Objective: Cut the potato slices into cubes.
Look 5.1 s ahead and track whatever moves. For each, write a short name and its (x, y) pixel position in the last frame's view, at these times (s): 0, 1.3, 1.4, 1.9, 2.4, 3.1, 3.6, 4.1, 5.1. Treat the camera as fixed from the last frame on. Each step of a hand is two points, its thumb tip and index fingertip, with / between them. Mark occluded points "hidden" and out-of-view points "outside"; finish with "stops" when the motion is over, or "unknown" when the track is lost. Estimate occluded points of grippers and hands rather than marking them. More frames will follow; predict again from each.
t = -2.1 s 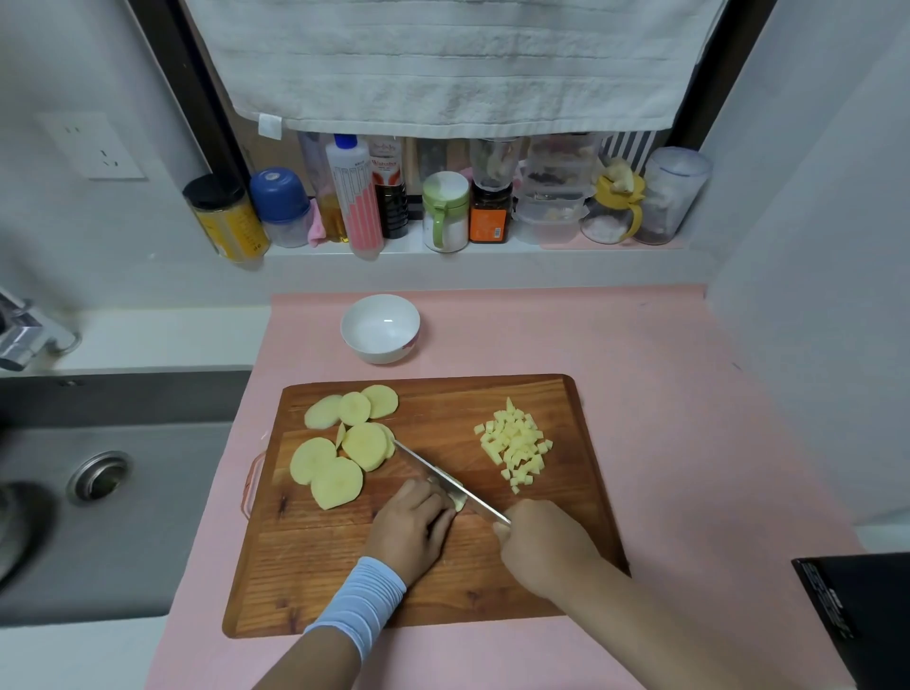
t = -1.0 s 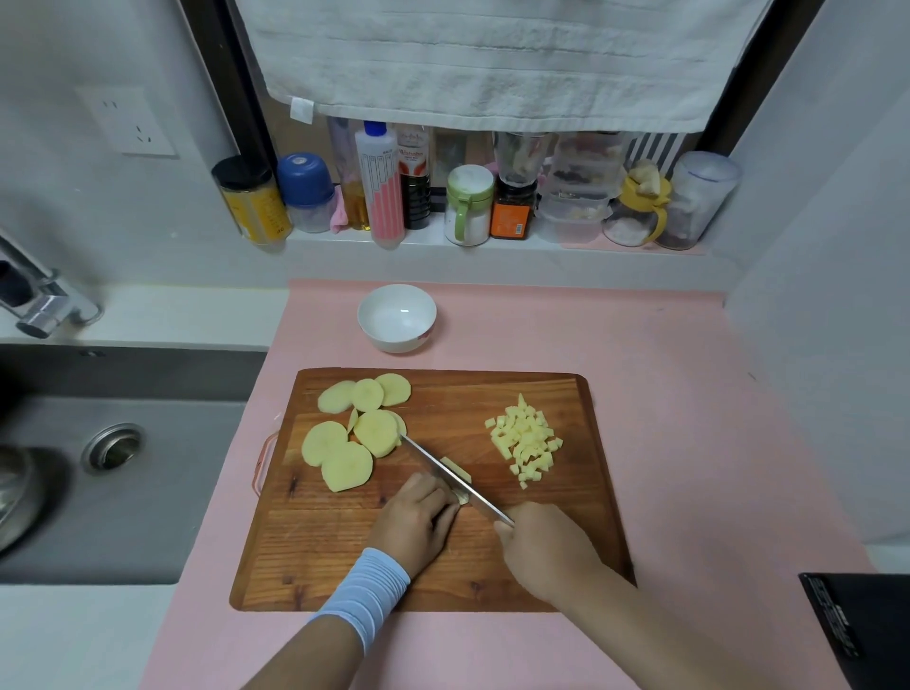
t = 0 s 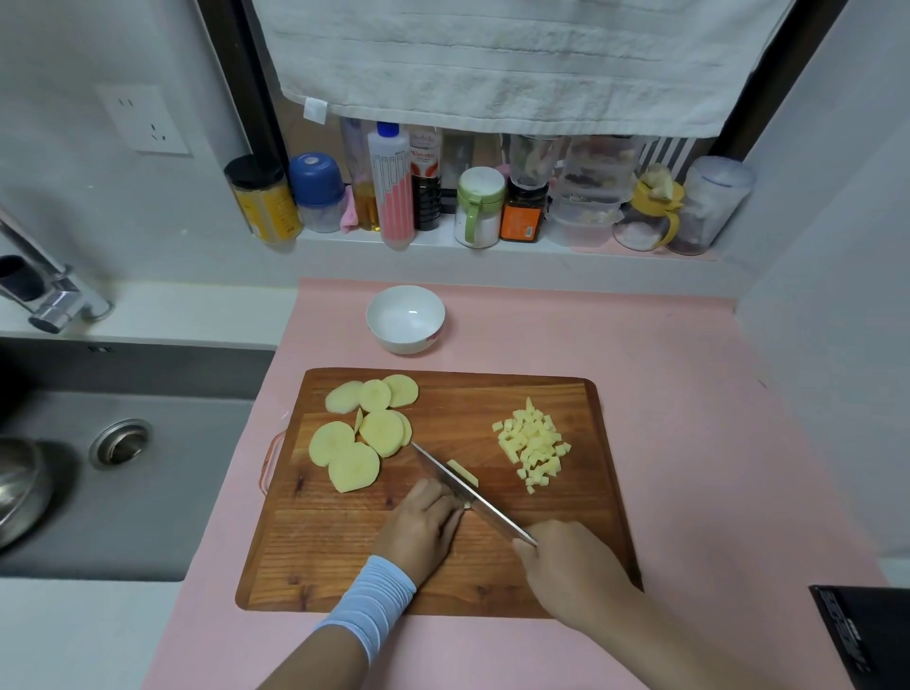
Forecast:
kitchen cleaver: (479, 502) (502, 456) (494, 461) (496, 455) (483, 477) (511, 453) (494, 473) (485, 478) (476, 483)
potato slice: (461, 481) (467, 500) (469, 501) (461, 502) (459, 504) (460, 503) (462, 499) (464, 504) (463, 513)
left hand: (461, 508)/(461, 508) (475, 515)/(470, 483) (475, 509)/(470, 486) (449, 478)/(455, 478) (452, 440)/(457, 436) (452, 457)/(450, 449) (466, 513)/(460, 464) (474, 525)/(459, 481) (464, 532)/(457, 519)
right hand: (516, 534)/(536, 571) (538, 485)/(530, 469) (539, 499)/(528, 473) (535, 476)/(528, 465) (529, 482)/(504, 450) (539, 481)/(548, 506) (521, 503)/(525, 531) (508, 511)/(508, 540) (502, 515)/(510, 549)

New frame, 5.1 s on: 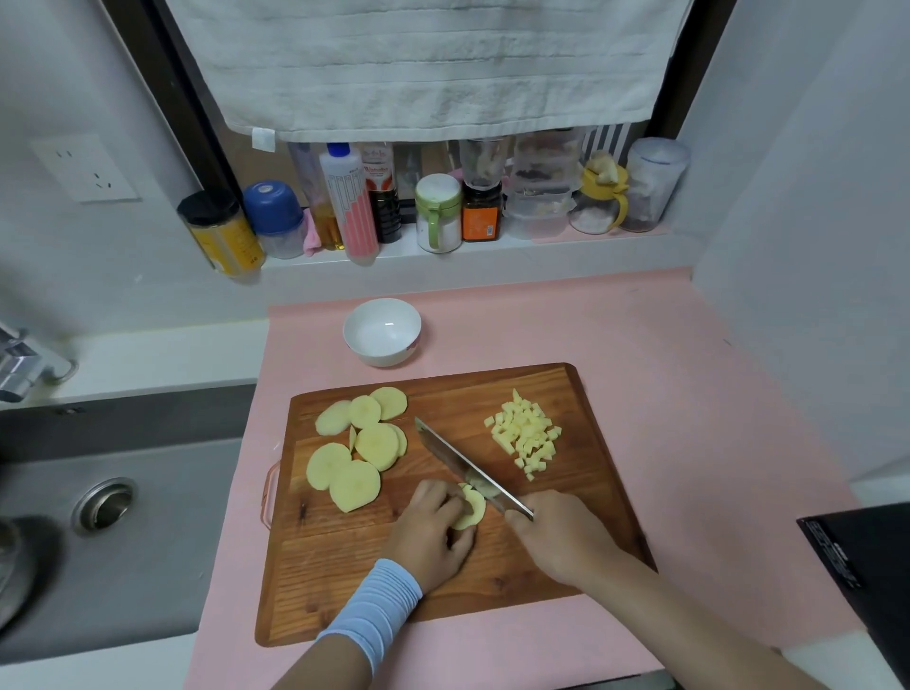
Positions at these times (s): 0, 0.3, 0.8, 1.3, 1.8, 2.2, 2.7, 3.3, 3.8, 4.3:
kitchen cleaver: (478, 478) (476, 482) (488, 503) (466, 480) (471, 487) (486, 510) (477, 499) (477, 516) stops
left hand: (473, 528)/(464, 517) (474, 523)/(466, 520) (473, 523)/(468, 520) (471, 524)/(468, 515) (469, 521)/(465, 526) (469, 520)/(463, 527) (460, 526)/(460, 526) (458, 527)/(460, 528) (453, 524)/(454, 524) (450, 529)/(451, 531)
right hand: (507, 504)/(520, 536) (510, 503)/(515, 526) (525, 535)/(523, 545) (499, 509)/(506, 531) (503, 516)/(509, 540) (519, 544)/(531, 573) (509, 531)/(517, 557) (513, 545)/(520, 568) (507, 548)/(510, 569) (507, 539)/(513, 567)

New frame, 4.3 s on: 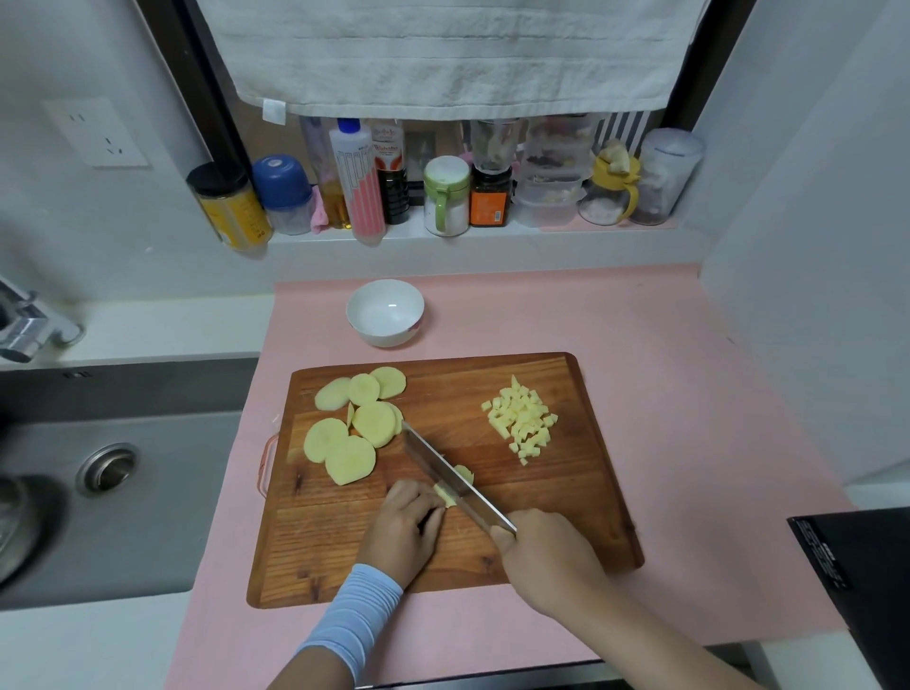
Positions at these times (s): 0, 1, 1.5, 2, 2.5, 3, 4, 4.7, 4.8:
kitchen cleaver: (464, 491) (488, 471) (480, 485) (519, 437) (551, 411) (471, 416) (505, 437) (491, 433) (483, 437)
potato slice: (455, 485) (455, 485) (486, 467) hidden hidden hidden hidden hidden hidden
round potato slice: (374, 423) (374, 423) (374, 423) (374, 423) (374, 423) (383, 421) (434, 477) stops
left hand: (441, 508)/(442, 509) (457, 495)/(458, 489) (386, 485)/(402, 470) (441, 472)/(441, 451) (501, 430)/(510, 427) (396, 434)/(379, 407) (457, 403)/(473, 416) (429, 485)/(427, 452) (432, 515)/(433, 461)
right hand: (496, 518)/(500, 546) (517, 500)/(536, 536) (511, 510)/(535, 542) (549, 464)/(560, 495) (578, 435)/(578, 461) (509, 434)/(513, 457) (547, 492)/(545, 474) (520, 455)/(524, 471) (513, 461)/(521, 483)

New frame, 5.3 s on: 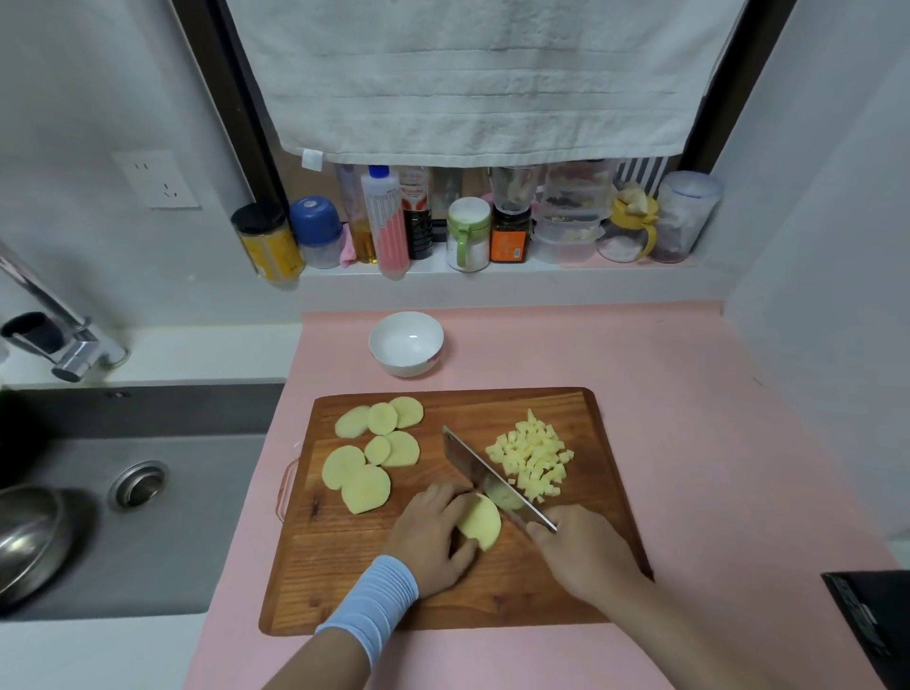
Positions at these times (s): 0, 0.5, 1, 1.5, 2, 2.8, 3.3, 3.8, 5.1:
kitchen cleaver: (502, 489) (515, 467) (501, 482) (489, 500) (480, 519) (455, 490) (476, 516) (489, 514) (467, 507)
left hand: (478, 548)/(476, 504) (509, 526)/(470, 489) (489, 553)/(475, 498) (475, 557)/(471, 543) (475, 555)/(483, 532) (475, 554)/(475, 537) (475, 555)/(479, 535) (475, 553)/(475, 537) (475, 550)/(474, 541)
right hand: (533, 517)/(541, 547) (543, 495)/(541, 511) (532, 510)/(544, 538) (523, 524)/(539, 556) (519, 542)/(518, 554) (495, 522)/(496, 545) (515, 538)/(506, 531) (525, 545)/(528, 569) (503, 542)/(519, 570)

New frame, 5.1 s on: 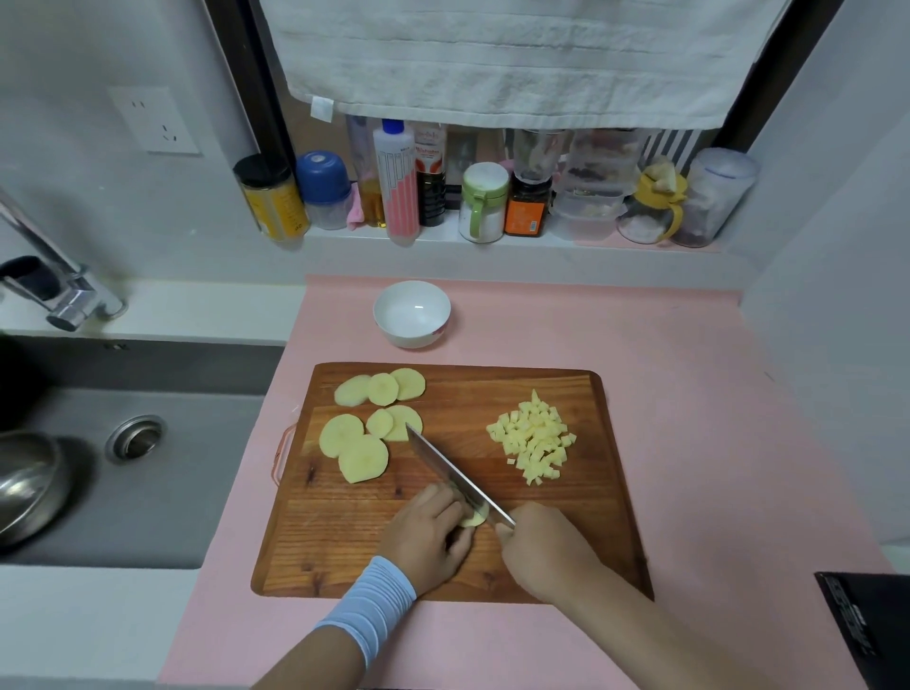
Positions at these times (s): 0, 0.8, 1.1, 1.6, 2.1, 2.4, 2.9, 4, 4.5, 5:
kitchen cleaver: (465, 485) (475, 508) (467, 498) (452, 483) (482, 518) (469, 507) (461, 488) (505, 485) (532, 443) (519, 470)
left hand: (470, 527)/(469, 518) (464, 525)/(463, 526) (464, 524)/(464, 525) (465, 527)/(464, 527) (466, 525)/(464, 526) (466, 521)/(464, 523) (458, 526)/(463, 525) (423, 413)/(426, 410) (484, 492)/(482, 450) (468, 527)/(456, 451)
right hand: (500, 522)/(514, 551) (510, 542)/(520, 578) (498, 536)/(508, 573) (483, 516)/(491, 541) (518, 555)/(535, 591) (505, 544)/(518, 575) (490, 518)/(513, 552) (546, 495)/(535, 489) (561, 484)/(570, 513) (543, 509)/(558, 545)

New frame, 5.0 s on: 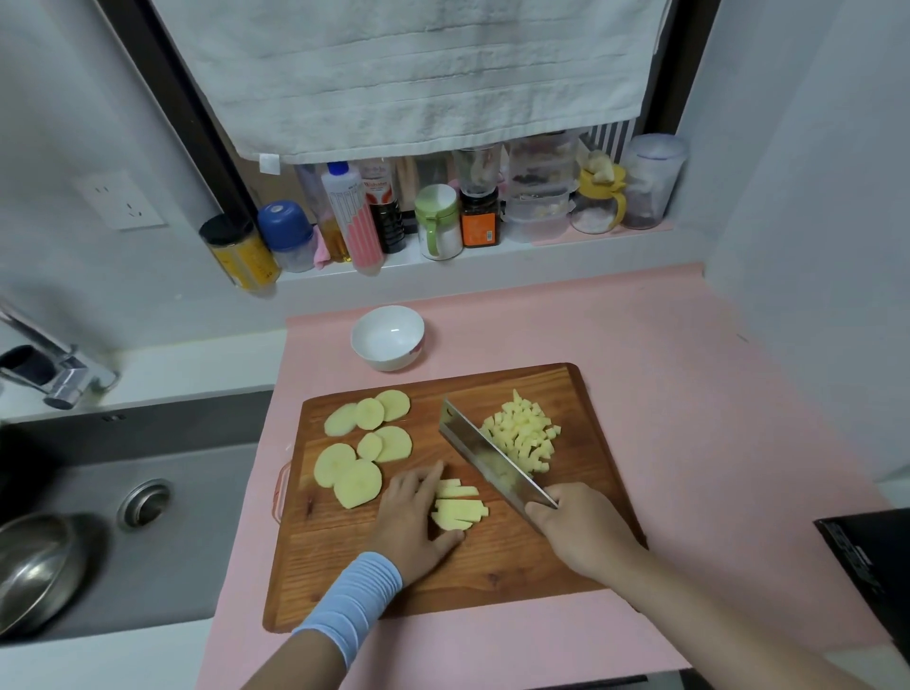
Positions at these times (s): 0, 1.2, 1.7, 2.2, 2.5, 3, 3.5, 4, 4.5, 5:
kitchen cleaver: (500, 467) (493, 484) (497, 485) (483, 487) (483, 492) (476, 493) (478, 519) (467, 501) (485, 524) (460, 501)
left hand: (465, 531)/(444, 461) (450, 518)/(454, 493) (446, 494)/(452, 472) (476, 536)/(455, 482) (477, 537)/(450, 496) (466, 540)/(461, 533) (463, 541)/(467, 524) (465, 536)/(464, 531) stops
right hand: (529, 500)/(547, 532) (524, 512)/(539, 542) (529, 512)/(544, 542) (515, 514)/(534, 544) (515, 517)/(531, 549) (516, 516)/(525, 541) (518, 539)/(512, 532) (505, 526)/(504, 539) (521, 546)/(516, 551) (504, 534)/(503, 551)

